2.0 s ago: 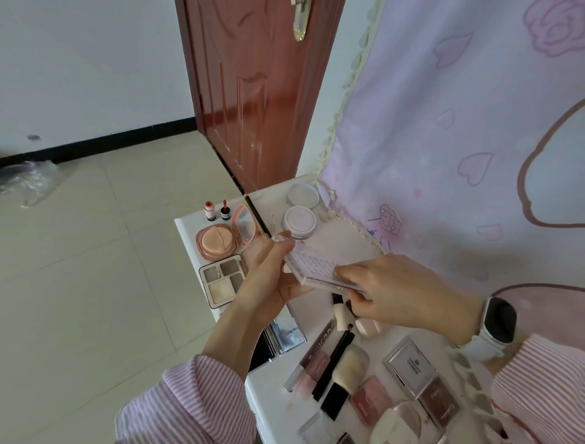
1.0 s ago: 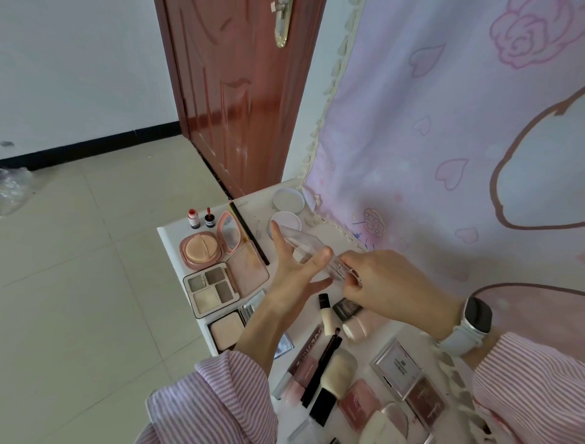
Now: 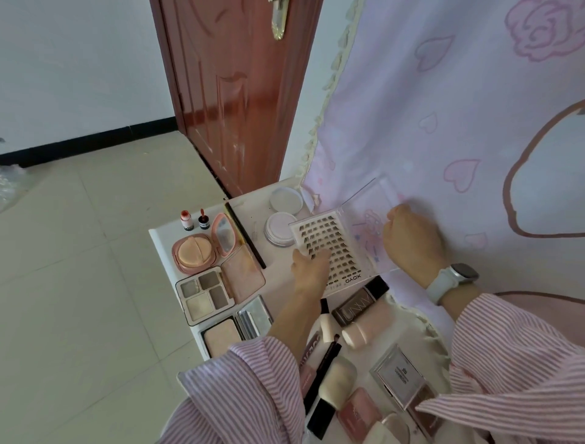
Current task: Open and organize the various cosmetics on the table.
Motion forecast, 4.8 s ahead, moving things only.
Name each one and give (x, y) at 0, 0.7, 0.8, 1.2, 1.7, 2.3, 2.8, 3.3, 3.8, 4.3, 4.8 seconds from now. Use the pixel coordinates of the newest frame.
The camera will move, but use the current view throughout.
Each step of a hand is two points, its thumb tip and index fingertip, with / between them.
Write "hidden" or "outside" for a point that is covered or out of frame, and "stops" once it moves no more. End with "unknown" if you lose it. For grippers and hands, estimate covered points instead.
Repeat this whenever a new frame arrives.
cream lip tint tube: (326, 327) (326, 327) (326, 327) (326, 327) (326, 327) (337, 332) (338, 395) (343, 365) (335, 323) (311, 266) (291, 249)
small black applicator cap: (324, 306) (324, 306) (324, 306) (324, 306) (324, 306) (336, 310) (365, 383) (364, 360) (387, 308) (362, 256) (336, 248)
left hand: (328, 251)/(313, 249) (343, 263)/(318, 254) (344, 266)/(319, 253) (339, 277)/(322, 252) (338, 334)/(328, 308) (311, 367)/(306, 341) (344, 402)/(332, 389) (344, 368)/(338, 349) (330, 324)/(326, 310) (315, 266)/(305, 263) (293, 252)/(289, 248)
right hand: (393, 222)/(394, 216) (377, 234)/(379, 219) (375, 233)/(382, 218) (381, 243)/(377, 227) (344, 307)/(345, 304) (326, 320)/(331, 322) (352, 382)/(346, 376) (356, 342)/(349, 348) (379, 310)/(372, 301) (357, 256)/(358, 251) (332, 249)/(335, 242)

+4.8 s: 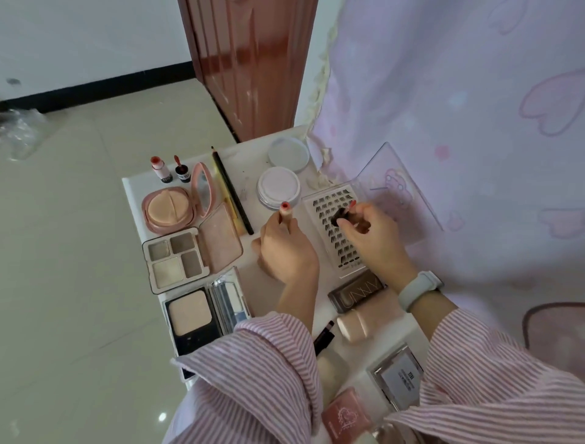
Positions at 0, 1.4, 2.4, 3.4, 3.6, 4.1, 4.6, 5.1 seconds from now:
small black applicator cap: (341, 216) (306, 228) stops
brown square pump bottle: (356, 291) (359, 287) (384, 382) (318, 320) (305, 274) (288, 236) stops
black square cap: hidden hidden (429, 347) (416, 293) (396, 290) (325, 259) (309, 251) (308, 254)
left hand: (288, 217)/(284, 212) (327, 284)/(317, 254) (413, 392)/(380, 338) (335, 326)/(331, 313) (325, 288)/(311, 256) (296, 246)/(286, 212) (288, 246)/(264, 207) (257, 321)/(260, 295)
right hand: (337, 218)/(343, 209) (389, 283)/(369, 262) (392, 346)/(390, 346) (423, 292)/(427, 288) (391, 297)/(391, 268) (323, 265)/(327, 242) (304, 256)/(316, 237) (308, 316)/(290, 299)

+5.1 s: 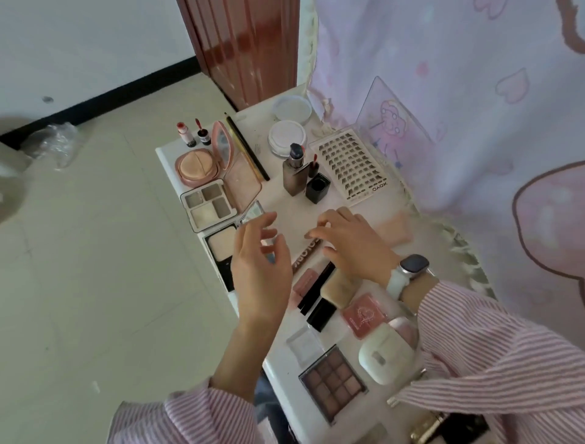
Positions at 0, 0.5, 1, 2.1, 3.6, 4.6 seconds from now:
slim dark red lip gloss tube: (306, 253) (322, 272) (336, 312) (331, 342) (398, 209) (350, 196)
silver lip gloss cap with wand: hidden (285, 293) hidden (303, 347) (305, 227) (323, 211)
left hand: (276, 231)/(276, 211) (292, 289)/(285, 268) (317, 333)/(320, 314) (314, 344)/(310, 336) (312, 233)/(312, 231) (325, 212)/(320, 206)
right hand: (322, 241)/(305, 230) (340, 263)/(337, 258) (349, 273)/(337, 291) (341, 336)/(342, 332) (387, 212)/(376, 202) (346, 202)/(343, 200)

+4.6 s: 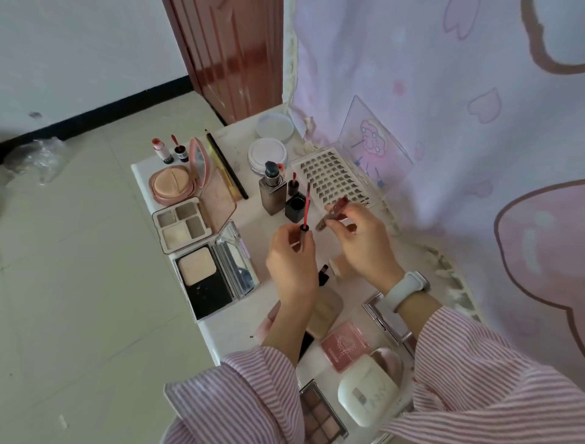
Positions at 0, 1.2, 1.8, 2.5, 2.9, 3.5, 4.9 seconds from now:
slim dark red lip gloss tube: (332, 213) (325, 205) (328, 204) (353, 209) (358, 210) (313, 216) (307, 216)
silver lip gloss cap with wand: (304, 229) (307, 223) (312, 214) (315, 227) (297, 231) (287, 238) (288, 233)
left hand: (305, 230)/(301, 223) (306, 228)/(300, 220) (308, 224)/(302, 220) (309, 237)/(309, 240) (304, 235)/(300, 239) (284, 232)/(295, 247) (285, 245)/(286, 246)
right hand: (327, 220)/(325, 217) (318, 215)/(319, 212) (322, 215)/(320, 213) (344, 218)/(345, 214) (349, 218)/(351, 212) (310, 224)/(309, 225) (306, 225)/(303, 221)

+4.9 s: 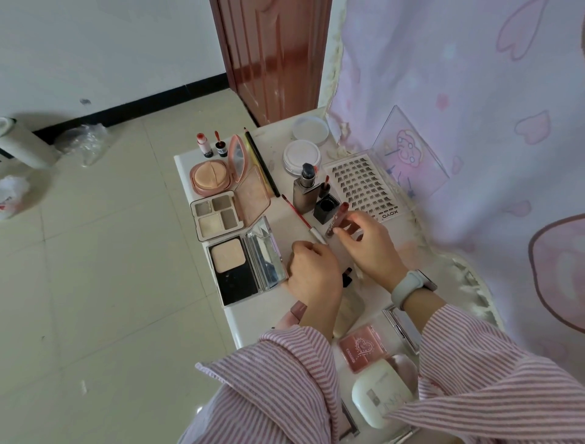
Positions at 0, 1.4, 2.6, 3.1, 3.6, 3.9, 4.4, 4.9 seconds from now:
peach cosmetic tube: hidden (383, 314) (398, 258) (398, 247) stops
peach oval cap: hidden (358, 306) (349, 279) (355, 283) (403, 276) (404, 266) (402, 271) (402, 271)
pink lip gloss bottle: (298, 310) hidden hidden hidden hidden (305, 303) (306, 317) (302, 367)
pink lip gloss cap with wand: (287, 322) (287, 322) (287, 322) (287, 322) (290, 320) (292, 319) (282, 335) (280, 374)
left hand: (312, 244)/(312, 246) (363, 313)/(353, 275) (359, 280)/(355, 299) (352, 283)/(350, 273) (323, 313)/(325, 296) (291, 327)/(295, 312) (290, 334)/(288, 319) (293, 374)/(284, 379)
right hand: (334, 227)/(332, 223) (362, 321)/(350, 283) (391, 267)/(386, 231) (377, 284)/(373, 269) (402, 271)/(407, 268) (410, 272)/(420, 246) (317, 295)/(313, 284) (305, 342)/(306, 350)

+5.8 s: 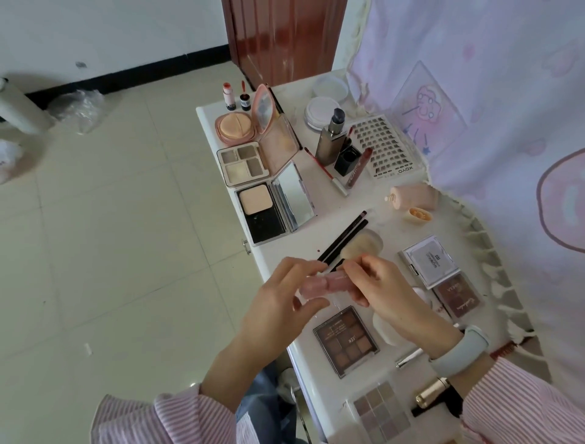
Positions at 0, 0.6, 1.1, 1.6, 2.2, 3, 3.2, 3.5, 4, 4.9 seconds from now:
pink lip gloss bottle: (339, 282) (338, 281) (332, 282) (355, 243) (312, 243) (302, 242) stops
pink lip gloss cap with wand: (313, 287) (310, 290) (303, 284) (262, 267) (267, 258) (286, 248) stops
beige foundation bottle with black cap: (359, 249) (359, 249) (359, 249) (359, 249) (359, 249) (359, 249) (359, 249) (352, 259) (379, 232) (375, 280)
left hand: (335, 297)/(328, 263) (337, 298)/(326, 261) (316, 281)/(312, 282) (255, 254)/(279, 260) (281, 251)/(274, 246) (290, 253)/(275, 241) (290, 268)/(260, 249) (293, 277)/(260, 258) (292, 279)/(260, 259) (395, 290)/(366, 258)
right hand: (341, 258)/(341, 277) (338, 256)/(341, 273) (327, 277)/(322, 268) (349, 247)/(349, 238) (303, 244)/(314, 238) (317, 246)/(319, 229) (349, 240)/(341, 229) (363, 269)/(338, 243) (364, 246)/(369, 217) (379, 240)/(385, 251)

